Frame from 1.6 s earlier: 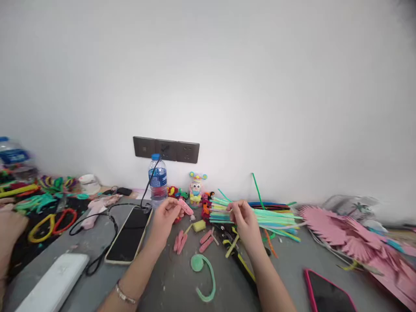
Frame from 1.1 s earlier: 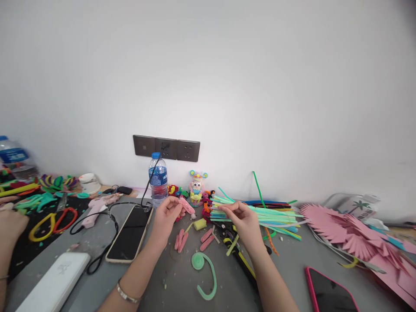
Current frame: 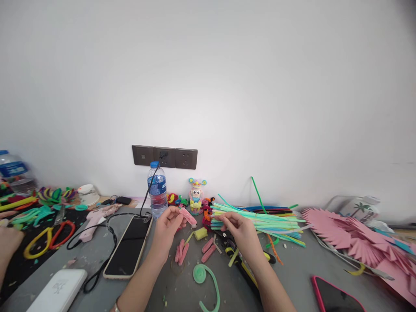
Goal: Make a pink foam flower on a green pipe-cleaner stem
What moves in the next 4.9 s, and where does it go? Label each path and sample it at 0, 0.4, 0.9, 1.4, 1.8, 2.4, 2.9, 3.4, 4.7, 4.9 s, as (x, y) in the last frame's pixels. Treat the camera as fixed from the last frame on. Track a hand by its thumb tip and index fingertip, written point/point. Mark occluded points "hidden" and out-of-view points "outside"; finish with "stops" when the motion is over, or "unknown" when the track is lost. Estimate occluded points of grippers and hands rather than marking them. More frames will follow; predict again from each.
pink flower petal cluster: (188, 217) (188, 217) (191, 219) (194, 222) (194, 222) (194, 222) (194, 220) (195, 221) stops
folded pink petal: (222, 218) (224, 218) (224, 220) (227, 229) (233, 225) (226, 215) (229, 209) (205, 220) (200, 224) (199, 224)
left hand: (184, 213)/(182, 216) (184, 214)/(182, 216) (187, 215)/(184, 220) (191, 218)/(189, 223) (192, 218)/(190, 223) (190, 218)/(188, 222) (191, 218)/(188, 221) (195, 220)/(192, 222) (198, 227)/(195, 227) (198, 226)/(195, 227)
right hand: (219, 215)/(218, 221) (219, 217)/(224, 225) (220, 215)/(230, 227) (225, 211)/(230, 235) (231, 209)/(231, 220) (222, 213)/(219, 217) (227, 210)/(222, 212) (202, 223)/(200, 224) (199, 228)/(203, 230) (199, 227)/(201, 230)

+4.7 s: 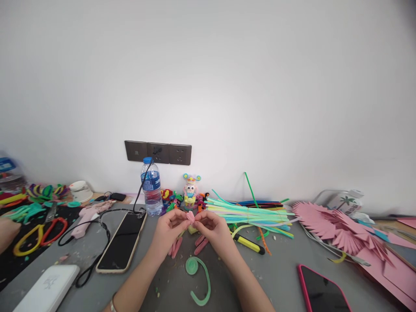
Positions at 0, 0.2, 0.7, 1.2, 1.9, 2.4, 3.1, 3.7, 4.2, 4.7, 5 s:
pink flower petal cluster: (190, 218) (190, 217) (190, 220) (191, 223) (187, 218) (180, 211) (183, 212) (185, 215) (187, 215) (187, 214) (191, 216)
folded pink petal: (200, 239) (200, 239) (200, 239) (200, 239) (200, 239) (200, 240) (202, 221) (193, 225) (196, 222) (198, 230) (199, 235)
left hand: (191, 221)/(188, 222) (191, 220)/(188, 221) (192, 221)/(193, 222) (192, 222)/(191, 225) (189, 216)/(188, 224) (181, 209)/(182, 217) (184, 211)/(185, 217) (186, 212)/(187, 213) (189, 215)/(189, 214) unknown
right hand: (192, 222)/(196, 224) (192, 221)/(194, 224) (192, 222)/(194, 226) (192, 224)/(199, 225) (204, 217)/(203, 222) (206, 235)/(202, 238) (203, 220)/(205, 225) (188, 227)/(191, 223) (196, 220)/(195, 220) (199, 221)/(198, 222) (203, 220)/(201, 221)

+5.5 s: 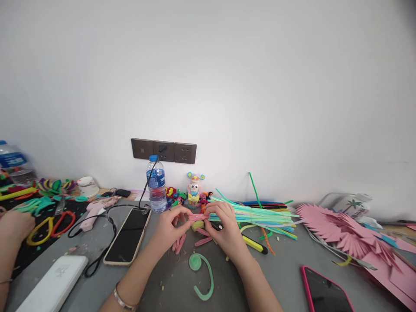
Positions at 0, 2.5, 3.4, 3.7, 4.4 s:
pink flower petal cluster: (196, 218) (198, 206) stops
pale pink hot glue gun: (94, 210) (214, 240) (217, 226) stops
left hand: (192, 219)/(193, 220) (191, 210)/(191, 211) stops
right hand: (209, 219)/(206, 219) (208, 274)/(197, 262) (212, 232)/(206, 242) (211, 231)/(207, 245) (213, 229)/(211, 245)

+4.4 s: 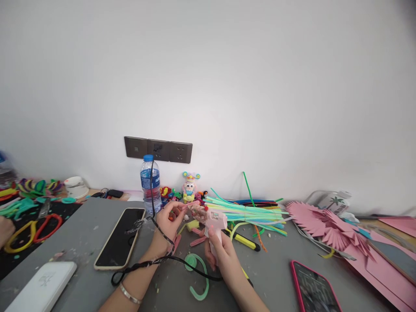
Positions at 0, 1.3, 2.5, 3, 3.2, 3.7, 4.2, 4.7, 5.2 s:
pink flower petal cluster: (191, 205) (189, 204) (188, 210) (187, 207) (186, 201) (192, 206) (191, 207) (200, 224) (202, 226)
folded pink petal: (198, 232) (198, 232) (198, 232) (198, 232) (198, 232) (196, 231) (196, 234) (209, 218) (205, 222)
pale pink hot glue gun: (214, 224) (221, 220) (79, 211) (84, 229) (89, 228) stops
left hand: (185, 208)/(184, 210) (183, 208)/(184, 209) (149, 209)/(152, 200) (155, 213)/(155, 212) (178, 209)/(176, 209) (187, 211)/(187, 210) (186, 211)/(186, 211) (197, 223)/(196, 225) (199, 223)/(197, 224)
right hand: (209, 229)/(206, 245) (217, 224)/(211, 239) (66, 244)/(82, 217) (69, 259)/(76, 232) (111, 266)/(109, 268) (195, 231)/(201, 232) (197, 230)/(201, 235) (208, 216)/(212, 222) (207, 220)/(211, 226)

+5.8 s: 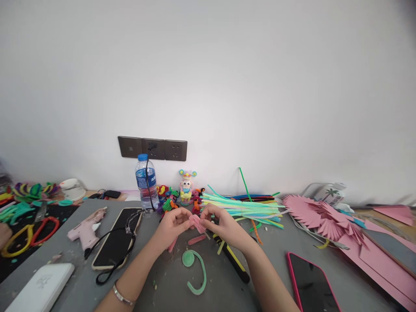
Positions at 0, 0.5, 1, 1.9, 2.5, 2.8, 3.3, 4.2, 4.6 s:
pink flower petal cluster: (196, 224) (195, 225) (194, 224) (194, 219) (193, 217) stops
right hand: (199, 219)/(204, 224) (199, 221)/(202, 227) (195, 221)/(200, 225) (194, 218)/(200, 220) (193, 215)/(197, 220) stops

